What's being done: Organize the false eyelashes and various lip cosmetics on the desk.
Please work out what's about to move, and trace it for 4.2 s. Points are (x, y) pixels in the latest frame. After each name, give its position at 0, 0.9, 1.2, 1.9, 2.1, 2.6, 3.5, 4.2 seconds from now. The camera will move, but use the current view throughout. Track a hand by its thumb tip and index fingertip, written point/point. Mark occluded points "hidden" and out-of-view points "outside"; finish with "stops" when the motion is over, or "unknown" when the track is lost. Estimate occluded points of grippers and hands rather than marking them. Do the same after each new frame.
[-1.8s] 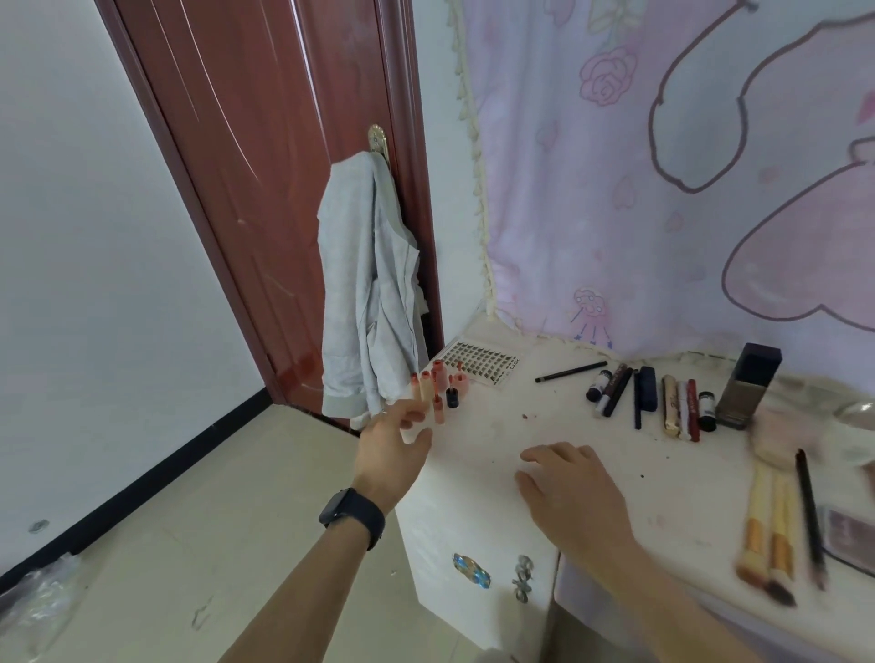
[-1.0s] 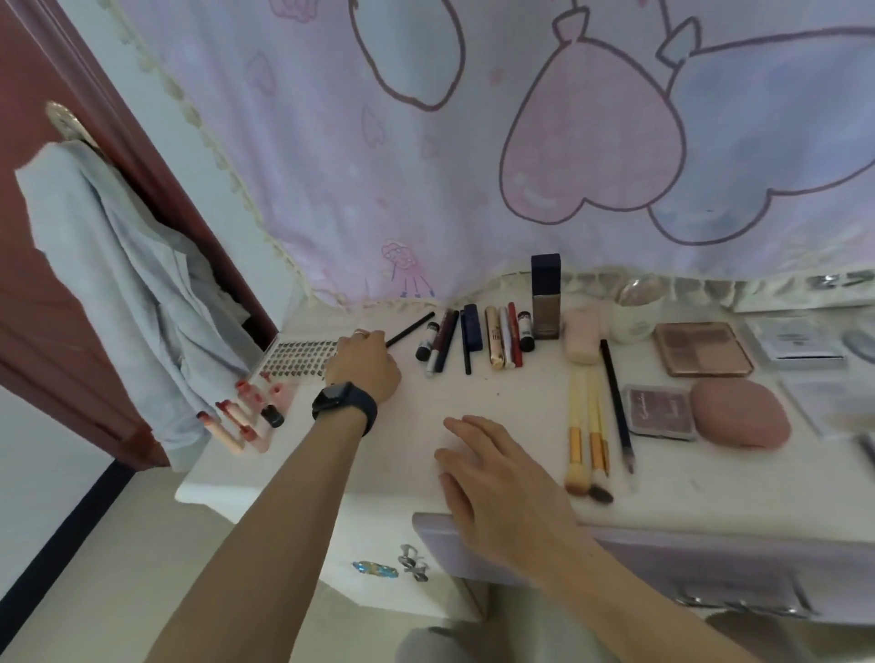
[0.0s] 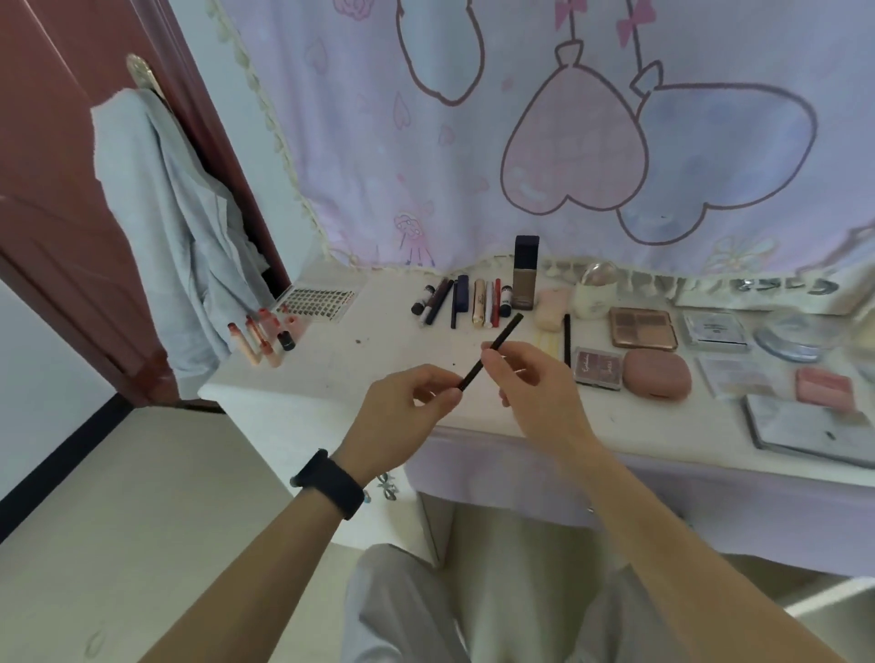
thin black eyeliner pencil: (492, 349) (496, 410) (507, 415) (507, 416) (515, 406) (500, 343) (378, 295) (360, 303)
slim black eyeliner cap: (465, 381) hidden hidden hidden (440, 407) (366, 333) (354, 299) (351, 295)
left hand: (455, 390)/(463, 383) (467, 408)/(475, 392) (457, 407)/(461, 400) (440, 421)/(454, 400) (414, 409)/(421, 395) (368, 335)/(361, 336) (341, 307)/(339, 309) (345, 303)/(344, 307)
right hand: (486, 348)/(480, 349) (515, 411)/(506, 408) (528, 413)/(520, 419) (520, 408)/(507, 419) (537, 396)/(526, 415) (512, 348)/(500, 342) (378, 299)/(382, 307) (370, 314)/(374, 311)

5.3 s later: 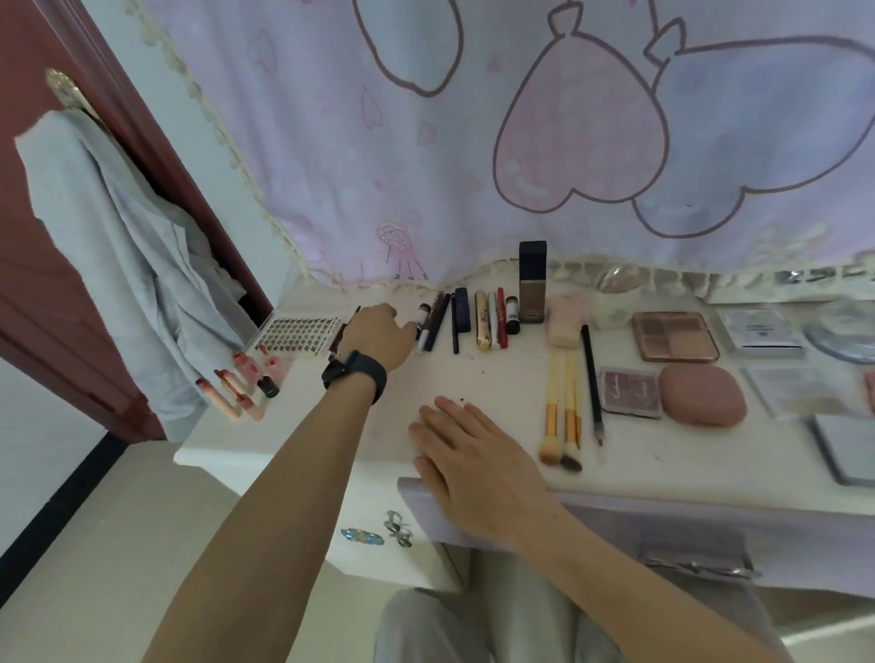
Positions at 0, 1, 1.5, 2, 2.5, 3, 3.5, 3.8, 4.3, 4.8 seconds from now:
small white lip tint bottle with black base: (417, 327) (418, 415) (482, 467) (474, 478) (423, 494) (420, 493) (341, 471) (307, 437) (300, 377) (295, 363)
black and white lip tint applicator cap: (424, 310) (442, 416) (477, 423) (493, 472) (447, 481) (437, 485) (448, 427) (426, 404) (363, 388) (372, 389)
left hand: (412, 321)/(396, 319) (402, 406)/(413, 399) (471, 459)/(472, 443) (459, 469)/(462, 492) (397, 455)/(420, 523) (395, 453)/(414, 515) (328, 459)/(366, 478) (309, 444)/(322, 436) (301, 372)/(296, 371) (294, 361)/(291, 371)
right hand: (423, 459)/(422, 431) (443, 429)/(439, 400) (500, 467)/(494, 470) (482, 444)/(515, 511) (447, 470)/(451, 472) (436, 484)/(438, 487) (450, 440)/(431, 420) (427, 418)/(420, 413) (360, 395)/(360, 387) (369, 398)/(369, 388)

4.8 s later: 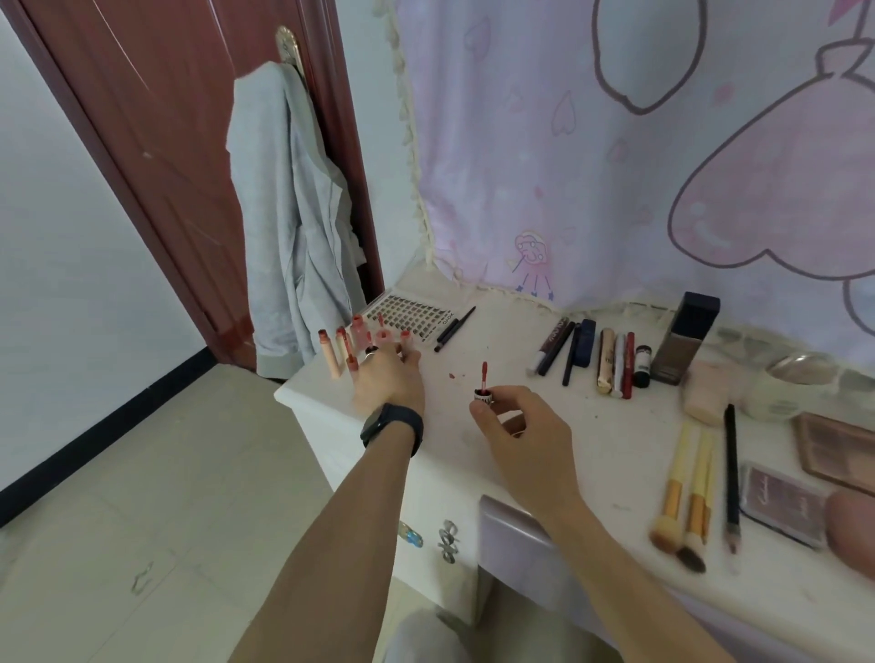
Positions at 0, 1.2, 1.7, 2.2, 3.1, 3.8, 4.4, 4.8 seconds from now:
black and white lip tint applicator cap: (483, 395) (420, 355) stops
slim reddish-brown mascara tube: (555, 336) (555, 336) (555, 336) (555, 336) (557, 307) (657, 428) (582, 507) (539, 492)
mascara wand with silver handle: (536, 362) (536, 362) (536, 362) (536, 362) (520, 326) (616, 521) (646, 565) (590, 513)
left hand: (406, 341)/(398, 349) (401, 419)/(406, 393) (402, 422)/(408, 399) (478, 400)/(490, 387) (512, 328)/(508, 326) (566, 470)/(574, 434) (545, 505)/(565, 479) (516, 514)/(515, 491)
right hand: (477, 403)/(480, 394) (420, 358)/(424, 359) (451, 382)/(458, 370) (519, 490)/(516, 471) (532, 488)/(521, 474) (629, 483)/(615, 493) (624, 521)/(608, 583) (587, 514)/(581, 531)

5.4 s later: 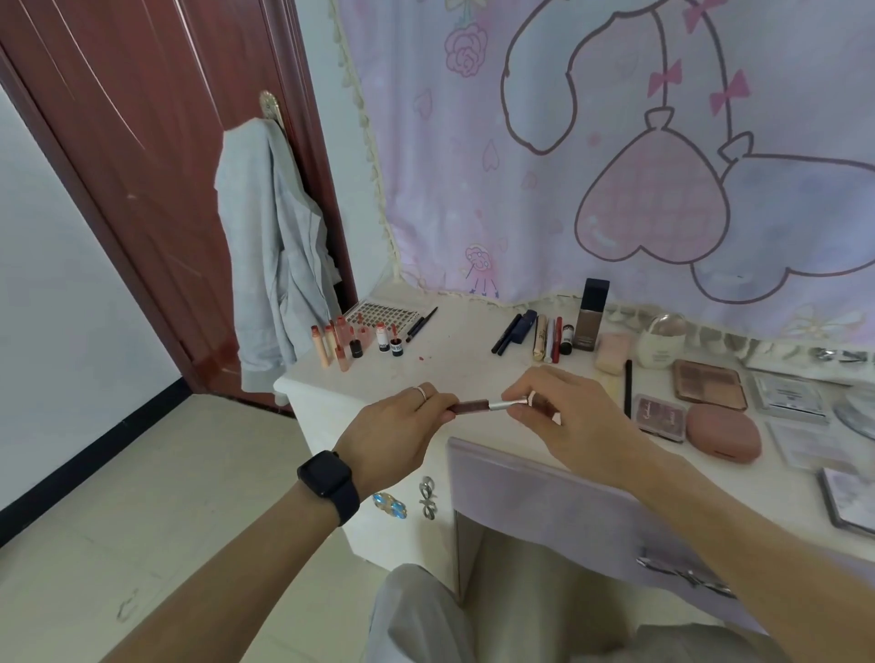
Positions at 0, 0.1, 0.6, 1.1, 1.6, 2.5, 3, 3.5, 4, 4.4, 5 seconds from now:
slim reddish-brown mascara tube: (466, 407) (465, 409) (447, 402) (435, 397) (441, 400) (375, 376) (360, 345) (368, 344) (372, 338) stops
mascara wand with silver handle: (509, 403) (507, 406) (500, 401) (500, 398) (510, 395) (546, 383) (461, 367) (434, 351) (413, 356) (395, 355) (388, 354)
left hand: (446, 410)/(451, 400) (442, 409)/(448, 403) (419, 405)/(429, 393) (412, 404)/(420, 385) (420, 406)/(425, 392) (380, 386)/(381, 381) (364, 350)/(362, 347) (373, 359)/(369, 353) (375, 356)/(371, 351) (376, 354)/(371, 355) (372, 355)/(367, 359)
right hand: (514, 410)/(507, 405) (505, 416)/(497, 399) (493, 408)/(490, 401) (491, 410)/(481, 383) (519, 389)/(510, 391) (549, 387)/(541, 380) (459, 368)/(445, 370) (433, 350)/(419, 353) (408, 360)/(410, 353) (392, 354)/(393, 352) (384, 354)/(388, 357)

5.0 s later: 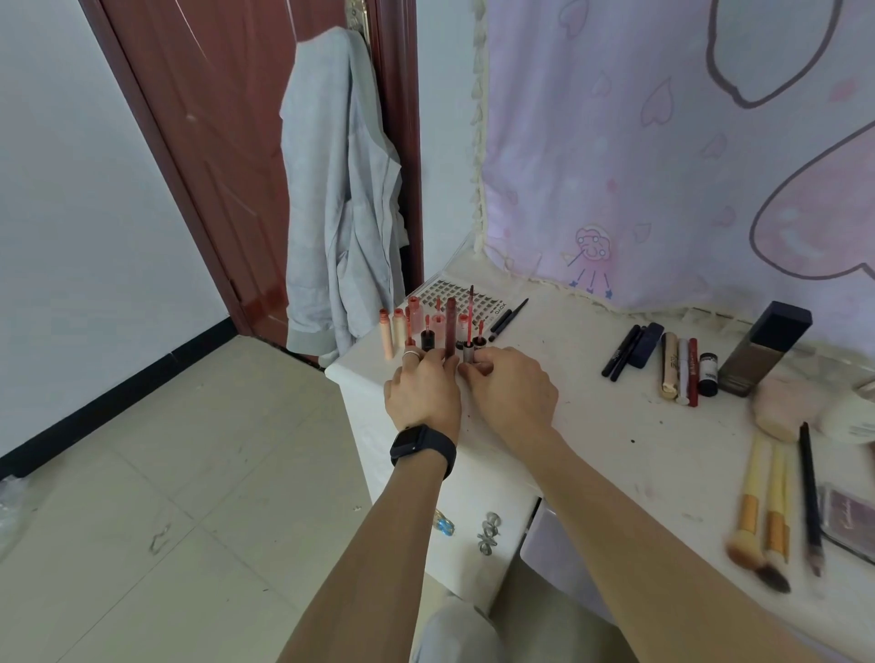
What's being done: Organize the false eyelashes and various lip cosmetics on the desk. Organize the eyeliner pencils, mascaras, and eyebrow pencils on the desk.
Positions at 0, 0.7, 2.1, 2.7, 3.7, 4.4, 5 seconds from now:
mascara wand with silver handle: (468, 355) (469, 357) (503, 399) (449, 394) (428, 391) (424, 397) (424, 397)
left hand: (449, 355)/(440, 357) (447, 359)/(443, 365) (463, 391)/(470, 391) (452, 390)/(447, 394) (432, 385)/(415, 397) (438, 408)/(420, 384) (579, 413)/(587, 399)
right hand: (465, 357)/(467, 359) (465, 358)/(466, 358) (485, 407)/(498, 421) (511, 427)/(515, 429) (517, 421)/(519, 429) (520, 423)/(522, 432) (610, 522)/(591, 493)

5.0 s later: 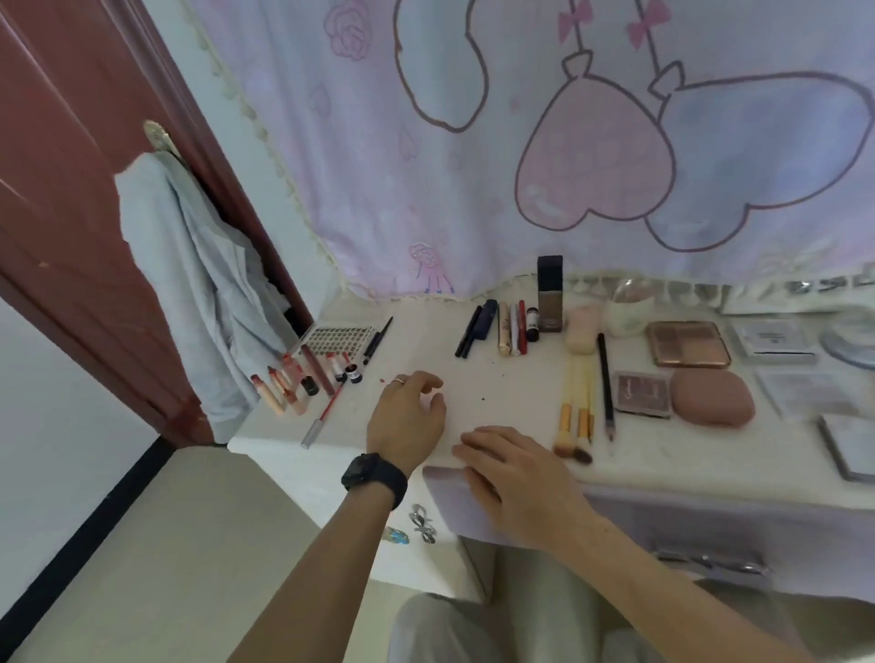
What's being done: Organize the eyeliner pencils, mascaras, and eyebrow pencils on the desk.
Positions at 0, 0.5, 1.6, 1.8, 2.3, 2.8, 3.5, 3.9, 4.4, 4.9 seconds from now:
black makeup pen: (469, 331) (476, 330) (510, 418) (532, 431) (451, 395) (462, 378) (402, 353) (402, 345) (397, 344) (393, 345)
short black makeup pen cap: (477, 312) (483, 314) (560, 394) (591, 404) (686, 366) (504, 367) (421, 352) (416, 332) (420, 336) (423, 339)
left hand: (436, 395)/(441, 382) (467, 348)/(457, 368) (469, 435)/(482, 426) (503, 444)/(514, 435) (417, 421)/(442, 429) (451, 412)/(457, 408) (404, 384)/(406, 381) (381, 384)/(383, 378) (373, 402)/(368, 385) (370, 403)/(365, 388)
right hand: (471, 468)/(459, 452) (478, 469)/(463, 453) (539, 383)/(531, 398) (566, 397)/(554, 417) (705, 363)/(679, 372) (495, 379)/(493, 366) (408, 359)/(402, 359) (403, 338)/(403, 351) (404, 344)/(405, 344) (403, 326)/(411, 336)

